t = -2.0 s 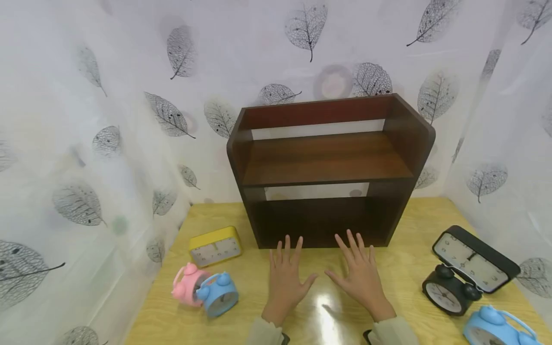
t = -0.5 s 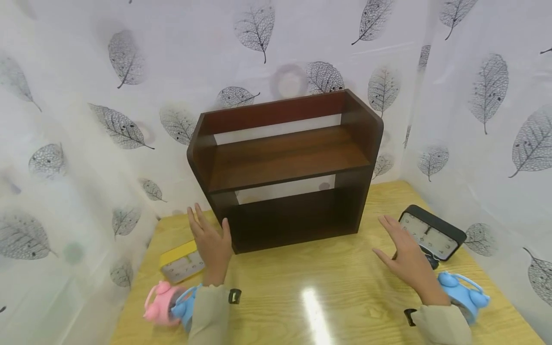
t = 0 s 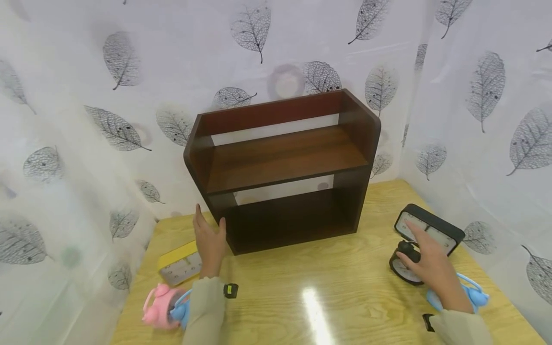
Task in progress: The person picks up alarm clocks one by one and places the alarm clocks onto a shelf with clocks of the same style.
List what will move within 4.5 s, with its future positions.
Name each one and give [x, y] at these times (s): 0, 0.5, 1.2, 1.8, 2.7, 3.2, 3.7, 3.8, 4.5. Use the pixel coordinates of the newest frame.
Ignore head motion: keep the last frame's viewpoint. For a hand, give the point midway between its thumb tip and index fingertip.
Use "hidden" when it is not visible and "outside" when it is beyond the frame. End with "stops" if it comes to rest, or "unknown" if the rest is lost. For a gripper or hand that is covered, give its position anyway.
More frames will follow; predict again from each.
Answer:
black twin-bell alarm clock: [406, 263] [406, 263] [402, 258] [390, 256] [374, 252] [377, 252] [377, 252] [377, 252] [369, 256]
left hand: [209, 211] [214, 210] [218, 210] [215, 200] stops
right hand: [402, 239] [406, 249] [398, 252] [389, 248] [384, 248] [393, 249] [387, 263] [386, 261] [378, 263]

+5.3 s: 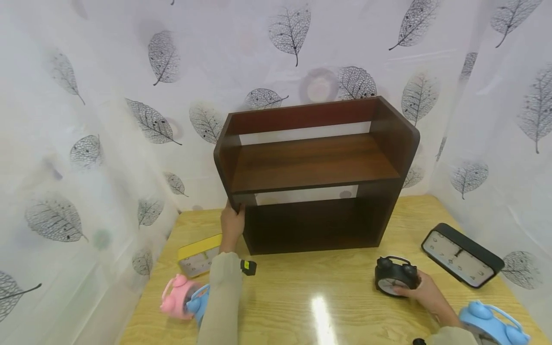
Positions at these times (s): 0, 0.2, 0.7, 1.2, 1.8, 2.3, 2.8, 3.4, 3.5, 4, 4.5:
black twin-bell alarm clock: [396, 276] [394, 276] [392, 277] [394, 267] [389, 224] [360, 188] [328, 165] [288, 155] [283, 156] [263, 155] [258, 155]
right hand: [397, 280] [393, 280] [393, 281] [396, 270] [389, 230] [361, 193] [329, 166] [291, 157] [285, 157] [265, 157] [258, 156]

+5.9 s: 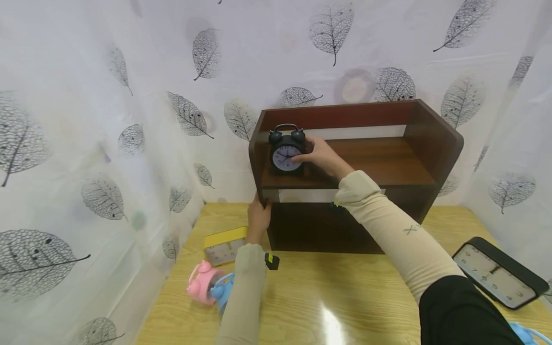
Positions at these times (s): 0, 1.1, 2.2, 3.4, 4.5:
right hand: [292, 152] [284, 151] [296, 147] [357, 173] [422, 214]

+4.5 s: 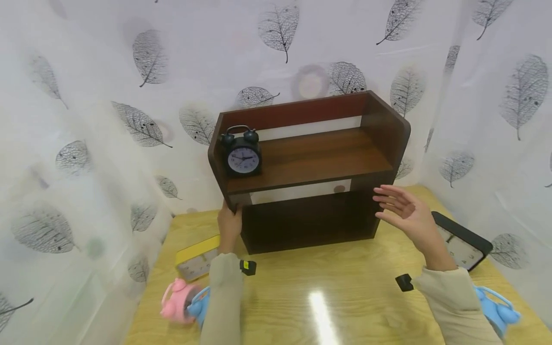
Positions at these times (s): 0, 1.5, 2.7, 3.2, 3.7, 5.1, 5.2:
large light blue twin-bell alarm clock: [495, 310] [495, 310] [466, 299] [455, 291] [459, 291] [453, 288] [454, 287]
right hand: [380, 201] [479, 270] [449, 278] [448, 270] [461, 283] [460, 294] [459, 295]

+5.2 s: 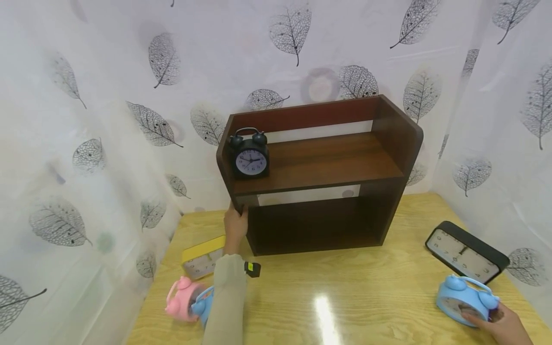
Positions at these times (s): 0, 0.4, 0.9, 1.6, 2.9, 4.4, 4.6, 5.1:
large light blue twin-bell alarm clock: [466, 301] [465, 298] [460, 264] [432, 208] [346, 139] [291, 152] stops
right hand: [472, 308] [471, 305] [461, 265] [436, 213] [351, 134] [295, 145] stops

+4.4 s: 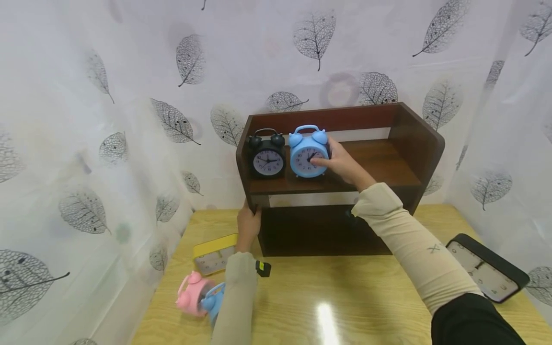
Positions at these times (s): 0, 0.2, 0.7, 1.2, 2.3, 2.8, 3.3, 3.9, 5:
right hand: [313, 148] [312, 149] [310, 148] [310, 146] [309, 147] [312, 147] [320, 143] [338, 140] [400, 176]

